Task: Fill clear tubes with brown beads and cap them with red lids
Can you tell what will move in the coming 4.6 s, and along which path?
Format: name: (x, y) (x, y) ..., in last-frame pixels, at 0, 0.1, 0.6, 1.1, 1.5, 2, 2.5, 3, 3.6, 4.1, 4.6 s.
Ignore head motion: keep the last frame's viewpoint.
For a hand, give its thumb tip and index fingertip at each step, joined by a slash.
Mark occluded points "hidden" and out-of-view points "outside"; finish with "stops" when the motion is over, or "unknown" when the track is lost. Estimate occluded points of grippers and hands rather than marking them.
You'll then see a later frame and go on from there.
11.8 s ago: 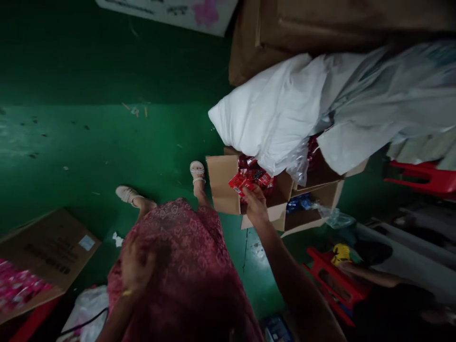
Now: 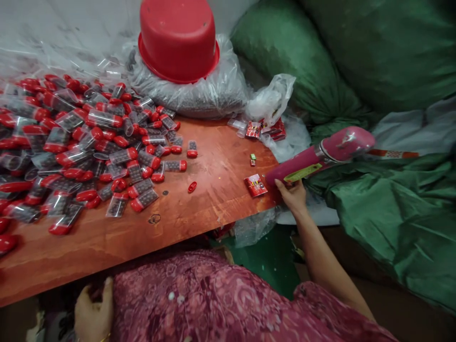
stack of red printed labels: (255, 185) (255, 185) (255, 185) (230, 198) (200, 213) (185, 211) (170, 217) (155, 220) (141, 231) (139, 231) (145, 226)
pink thermos flask: (321, 157) (320, 156) (309, 157) stops
thin yellow rubber band: hidden hidden hidden hidden (198, 211) (185, 210) (170, 216) (157, 219) (147, 223) (139, 226) (158, 210)
left hand: (111, 277)/(99, 282) (123, 273)/(113, 278) (131, 272)/(125, 269) (155, 278)/(159, 264) (196, 210)/(194, 202) (182, 211)/(180, 207) (170, 216)/(168, 216) (156, 225)/(152, 226) (138, 233)/(137, 236) (136, 234)/(132, 239) (146, 231)/(146, 231)
right hand: (276, 179)/(285, 176) (275, 177)/(284, 174) (271, 188)/(272, 187) unknown

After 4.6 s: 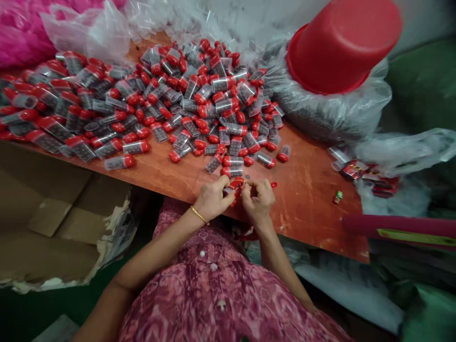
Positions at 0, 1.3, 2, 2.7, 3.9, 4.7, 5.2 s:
stack of red printed labels: (234, 188) (169, 175) (175, 169) (170, 167) stops
red-capped tube of brown beads: (233, 171) (233, 171) (233, 171) (233, 171) (229, 176) (239, 182) (219, 196)
single red printed label: hidden hidden hidden (179, 158) (191, 180) (193, 179) (197, 182)
thin yellow rubber band: (247, 182) hidden (267, 196) stops
left hand: (233, 192)/(231, 193) (163, 183)/(164, 187) (175, 173)/(172, 169) (175, 172)/(164, 158) (189, 176)/(187, 185) (189, 178)/(191, 185) (198, 179)/(195, 189)
right hand: (247, 183)/(245, 185) (171, 180)/(174, 183) (181, 168)/(180, 164) (182, 166)/(182, 175) (231, 182)/(236, 175) (237, 189)/(232, 176) (225, 203)/(215, 188)

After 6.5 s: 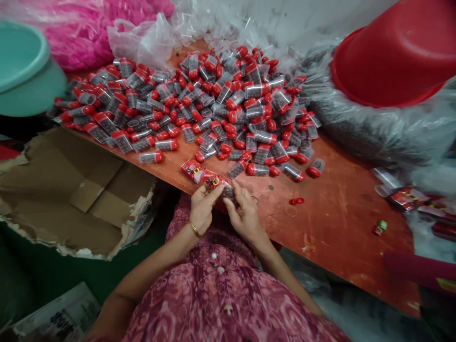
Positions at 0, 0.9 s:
red-capped tube of brown beads: (226, 189) (217, 196)
right hand: (227, 200)/(229, 178) (214, 203)/(219, 179)

